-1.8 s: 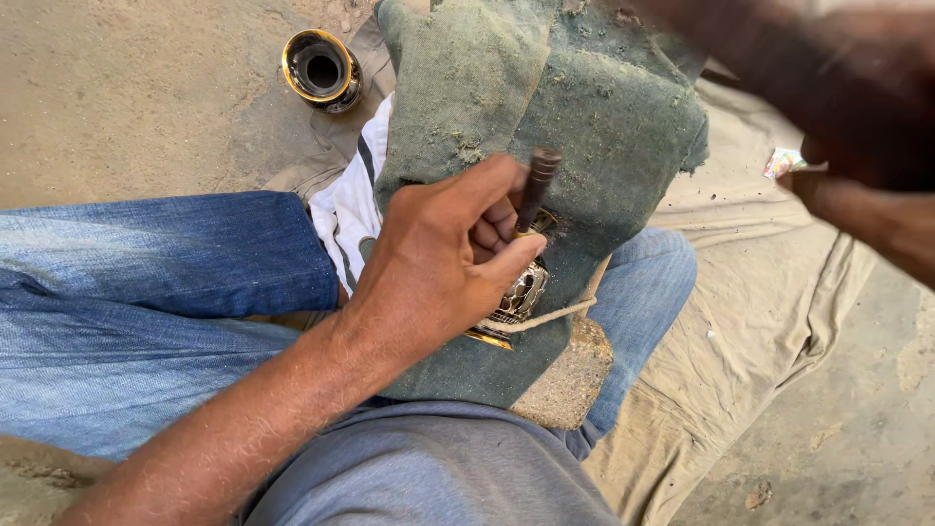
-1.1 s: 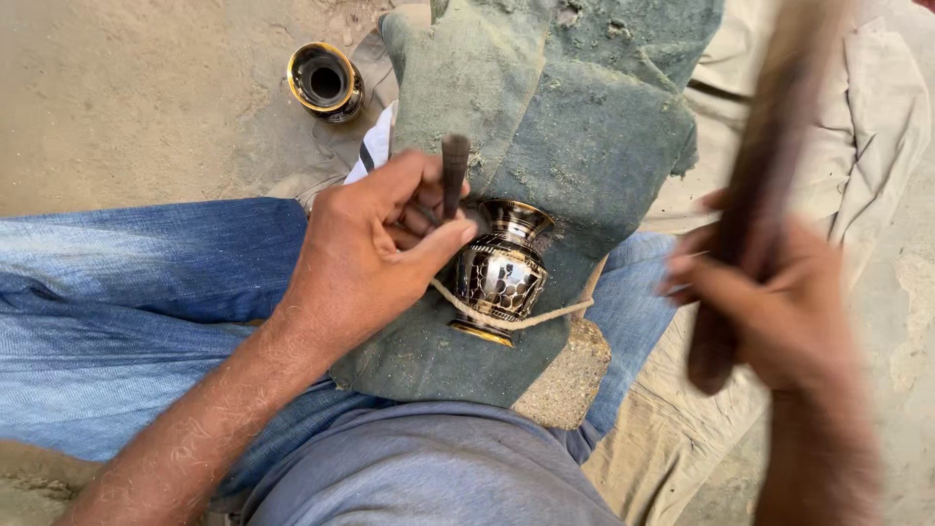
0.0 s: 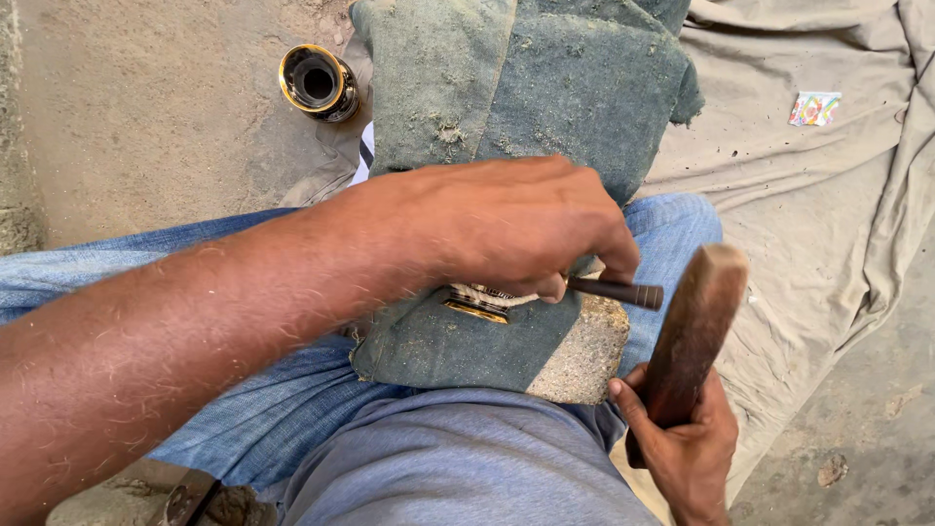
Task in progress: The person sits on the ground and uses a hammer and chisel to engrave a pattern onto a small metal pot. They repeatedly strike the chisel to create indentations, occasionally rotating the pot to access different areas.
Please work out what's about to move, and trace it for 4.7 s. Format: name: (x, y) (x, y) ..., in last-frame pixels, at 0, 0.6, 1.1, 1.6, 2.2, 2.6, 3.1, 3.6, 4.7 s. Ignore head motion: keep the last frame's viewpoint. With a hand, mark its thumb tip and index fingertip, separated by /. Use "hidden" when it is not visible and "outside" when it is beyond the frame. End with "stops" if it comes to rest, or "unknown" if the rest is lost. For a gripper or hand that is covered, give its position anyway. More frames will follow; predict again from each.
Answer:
dark metal chisel: (611, 291) (609, 310) (609, 310) (658, 185) (543, 190) (562, 211) (570, 215) (567, 211) (571, 208)
wooden mallet stick: (687, 351) (677, 387) (743, 408) (790, 414) (841, 289) outside (820, 240) (869, 222) (839, 212)
left hand: (560, 289)/(628, 284) (552, 294)/(608, 303) (549, 304)/(612, 306) (588, 258)/(646, 183) (530, 250)/(543, 176) (533, 259)/(570, 186) (540, 263)/(575, 189) stops
right hand: (620, 388)/(647, 378) (620, 413)/(651, 407) (637, 398)/(652, 401) (698, 380)/(736, 376) (697, 346)/(764, 256) (802, 310)/(847, 285) (805, 334)/(844, 242) (793, 315)/(831, 262) (822, 312)/(848, 219)

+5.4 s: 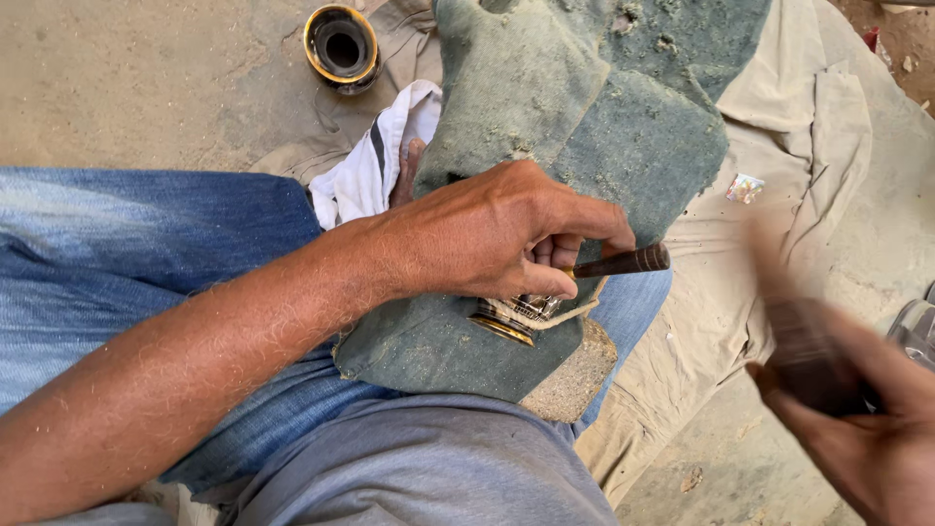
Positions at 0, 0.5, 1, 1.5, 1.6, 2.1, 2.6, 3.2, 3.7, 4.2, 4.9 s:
dark metal chisel: (618, 263) (618, 260) (611, 261) (608, 256) (619, 260) (585, 192) (588, 192) (587, 186) (591, 188) (612, 186) (618, 194)
wooden mallet stick: (796, 321) (860, 283) (807, 300) (897, 288) (893, 368) (859, 349) (804, 130) (848, 94) (771, 176) (874, 295) (878, 224)
left hand: (571, 295)/(626, 250) (574, 296)/(628, 248) (583, 299)/(641, 246) (571, 294)/(621, 246) (566, 289)/(619, 245) (569, 248)/(583, 193) (572, 240)/(583, 165) (571, 243)/(586, 169) (569, 244)/(584, 171) (594, 240)/(612, 169) (582, 239)/(616, 180)
right hand: (751, 371)/(786, 313) (768, 354)/(798, 320) (788, 353)/(839, 326) (804, 351)/(808, 361) (808, 342)/(828, 361) (825, 306)/(869, 275) (786, 257)/(806, 160) (796, 250)/(798, 167) (810, 276)/(828, 218) (803, 282)/(829, 238) (796, 282)/(820, 270)

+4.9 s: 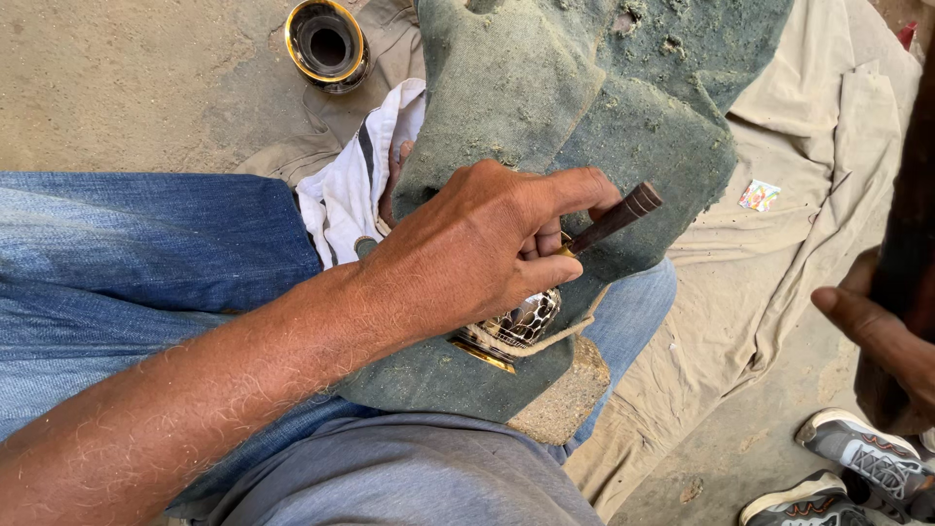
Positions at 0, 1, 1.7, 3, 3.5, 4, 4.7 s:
dark metal chisel: (611, 221) (622, 240) (612, 238) (617, 243) stops
wooden mallet stick: (909, 248) (919, 292) (900, 226) (792, 284) (839, 249) (835, 269) (796, 271)
left hand: (570, 269)/(609, 206) (580, 293)/(625, 222) (576, 290)/(621, 216) (579, 286)/(624, 220) (582, 290)/(631, 219) stops
right hand: (813, 307)/(841, 295) (808, 335)/(845, 294) (804, 366)/(830, 312) (796, 364)/(838, 356) (798, 356)/(835, 358) (773, 335)/(804, 352) (798, 370)/(849, 330)

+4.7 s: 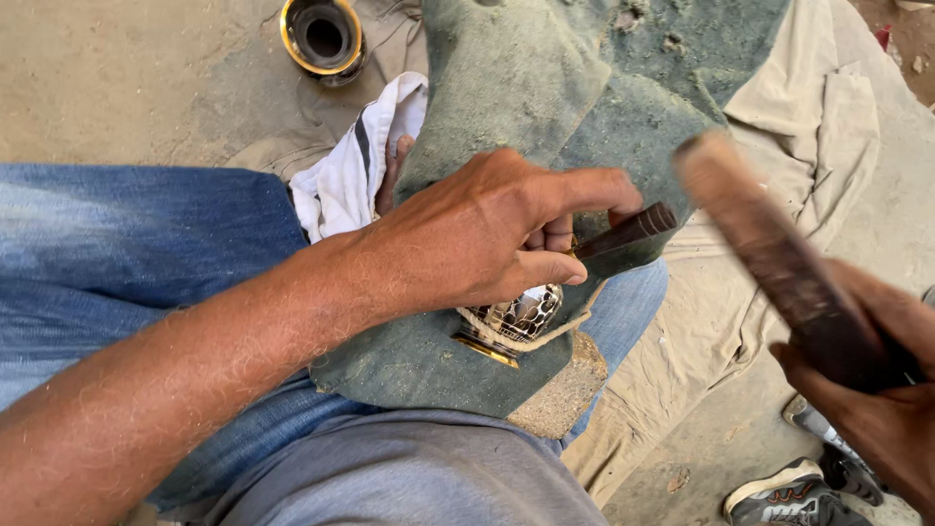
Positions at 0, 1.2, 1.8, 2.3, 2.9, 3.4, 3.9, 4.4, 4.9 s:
dark metal chisel: (622, 234) (622, 230) (633, 243) (456, 334) (487, 375) (539, 273) (557, 268) (573, 277) (576, 273)
wooden mallet stick: (785, 266) (886, 381) (769, 256) (568, 440) hidden hidden (768, 347) (735, 266) (725, 270)
left hand: (581, 278)/(637, 207) (579, 276)/(638, 205) (609, 291)/(678, 206) (443, 375)/(456, 319) (454, 377)/(484, 351) (524, 321)/(538, 269) (545, 316)/(563, 241) (549, 322)/(575, 251) (549, 319)/(576, 252)
right hand: (786, 362)/(834, 322) (842, 328)/(867, 353) (751, 356)/(809, 286) (610, 392)/(610, 378) (664, 276)/(686, 240) (559, 222)/(559, 199) (665, 365)/(716, 328) (761, 338)/(778, 297) (754, 344)/(775, 307)

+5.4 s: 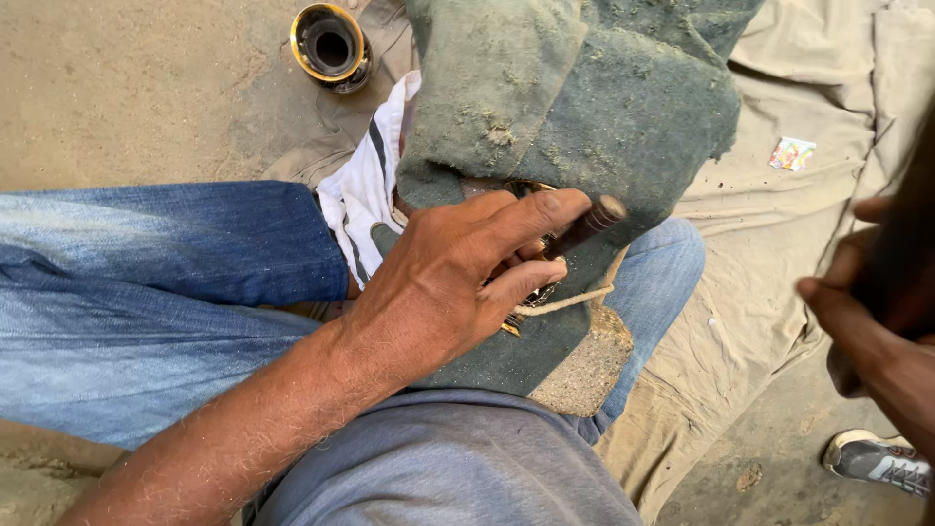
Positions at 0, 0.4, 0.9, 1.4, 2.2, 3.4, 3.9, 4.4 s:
dark metal chisel: (583, 229) (584, 231) (582, 227) (581, 231) (590, 244) (608, 249) stops
wooden mallet stick: (898, 256) (766, 233) (774, 225) (858, 184) (855, 306) (795, 240) (745, 274) (812, 246)
left hand: (558, 277)/(584, 198) (554, 279)/(578, 206) (552, 274)/(581, 198) (556, 277)/(581, 196) (574, 290)/(598, 220) (573, 286)/(608, 227) (572, 291)/(609, 235) (573, 286)/(610, 223)
right hand: (795, 284)/(813, 279) (803, 300)/(821, 280) (793, 305)/(814, 289) (792, 291)/(828, 245) (817, 289)/(888, 220) (742, 340)/(785, 259) (747, 338)/(788, 274) (742, 339)/(789, 264)

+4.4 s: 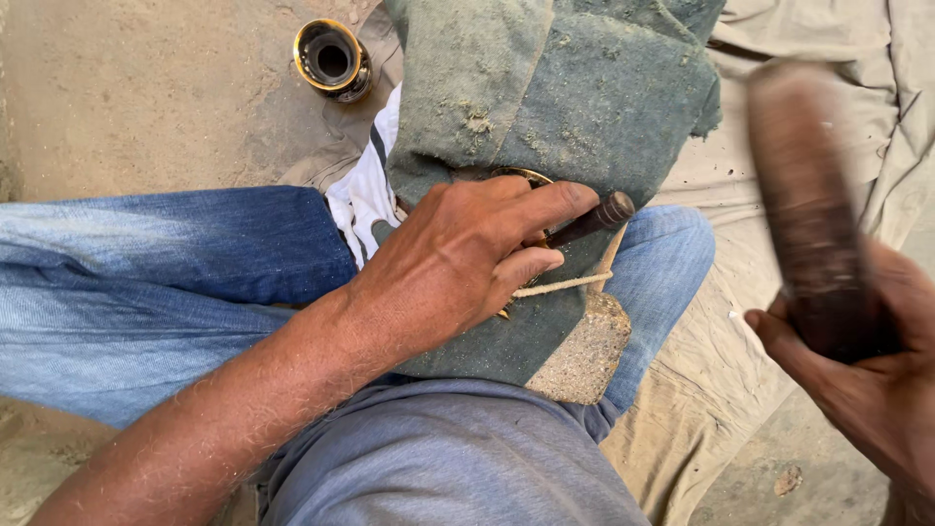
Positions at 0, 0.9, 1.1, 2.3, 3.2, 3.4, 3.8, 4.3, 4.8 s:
dark metal chisel: (587, 224) (584, 215) (585, 217) hidden (557, 271) (544, 261) (516, 236) (524, 140) (537, 138)
wooden mallet stick: (815, 216) (900, 199) (759, 245) (843, 446) (774, 296) (772, 282) (769, 260) (803, 325) (782, 171)
left hand: (559, 263)/(589, 196) (560, 256)/(589, 189) (554, 262)/(584, 199) (582, 519)/(599, 507) (534, 313)/(552, 256) (525, 306)/(535, 248) (513, 278)/(529, 214) (526, 198)/(526, 140) (537, 203)/(549, 132)
right hand: (750, 319)/(794, 238) (790, 309)/(855, 236) (765, 331)/(823, 234) (657, 357)/(700, 356) (642, 257)/(665, 253) (639, 243)/(669, 239) (623, 242)/(620, 262) (649, 302)/(674, 304) (700, 287)/(723, 240)

